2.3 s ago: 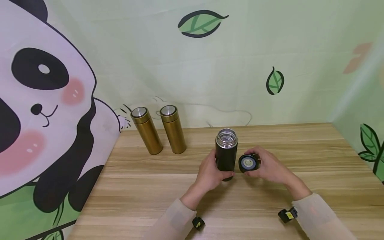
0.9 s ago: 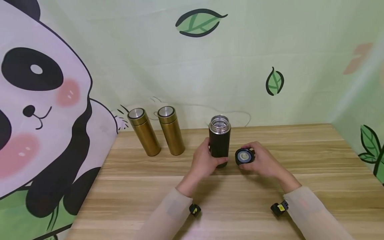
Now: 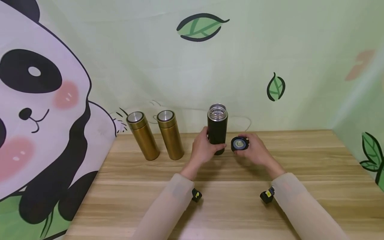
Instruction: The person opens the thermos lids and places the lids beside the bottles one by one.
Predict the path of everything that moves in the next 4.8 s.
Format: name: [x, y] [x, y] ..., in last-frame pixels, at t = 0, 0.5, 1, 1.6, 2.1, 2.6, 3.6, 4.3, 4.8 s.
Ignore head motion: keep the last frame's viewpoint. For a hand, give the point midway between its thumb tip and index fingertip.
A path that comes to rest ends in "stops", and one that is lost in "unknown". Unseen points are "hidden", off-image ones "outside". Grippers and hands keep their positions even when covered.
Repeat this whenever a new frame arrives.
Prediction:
black thermos bottle: [217, 129] [215, 124] stops
black thermos lid: [239, 143] [236, 139] [233, 137] stops
left hand: [215, 135] [213, 131] [213, 129] [212, 128] [211, 127] [209, 128] [201, 148] [178, 154] [168, 146]
right hand: [232, 141] [229, 137] [227, 136] [227, 135] [227, 135] [229, 136] [226, 144] [203, 150] [189, 146]

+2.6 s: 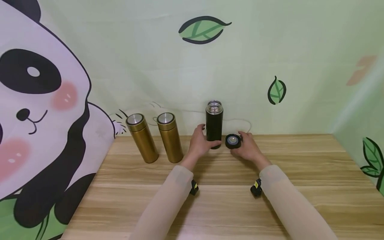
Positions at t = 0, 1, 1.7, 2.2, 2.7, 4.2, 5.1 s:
gold thermos bottle: [170, 138] [170, 138] [170, 138] [170, 138] [170, 138] [172, 138] [178, 141]
left hand: [209, 131] [201, 151] [178, 157] [168, 148] [167, 142] [173, 139] [180, 142]
right hand: [229, 139] [226, 147] [203, 153] [189, 149] [182, 145] [180, 144] [184, 146]

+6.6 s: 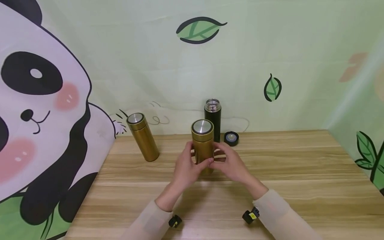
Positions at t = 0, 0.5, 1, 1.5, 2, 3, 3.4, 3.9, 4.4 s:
gold thermos bottle: [203, 147] [211, 151] [217, 157] [222, 162] stops
left hand: [203, 148] [209, 152] [216, 156] [220, 160] [219, 163] [220, 163] [221, 162] [222, 161] [224, 160]
right hand: [205, 151] [211, 154] [216, 159] [220, 164] [220, 168] [222, 167] [225, 160] [224, 152] [220, 147]

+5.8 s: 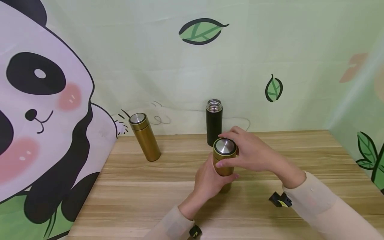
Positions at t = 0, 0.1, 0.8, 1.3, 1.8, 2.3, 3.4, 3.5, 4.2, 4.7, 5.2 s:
right hand: [214, 148] [213, 148] [213, 149] [213, 150] [212, 150] [212, 149] [217, 155] [218, 155] [221, 154] [213, 156] [209, 148]

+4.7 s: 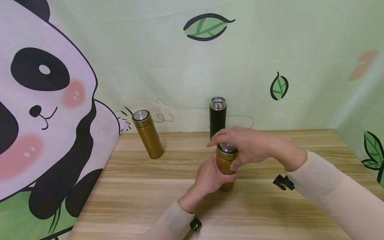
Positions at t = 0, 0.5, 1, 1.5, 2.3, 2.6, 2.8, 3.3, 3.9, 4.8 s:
right hand: [217, 154] [214, 146] [215, 149] [215, 149] [216, 149] [215, 150] [216, 150] [219, 153] [223, 154] [214, 150]

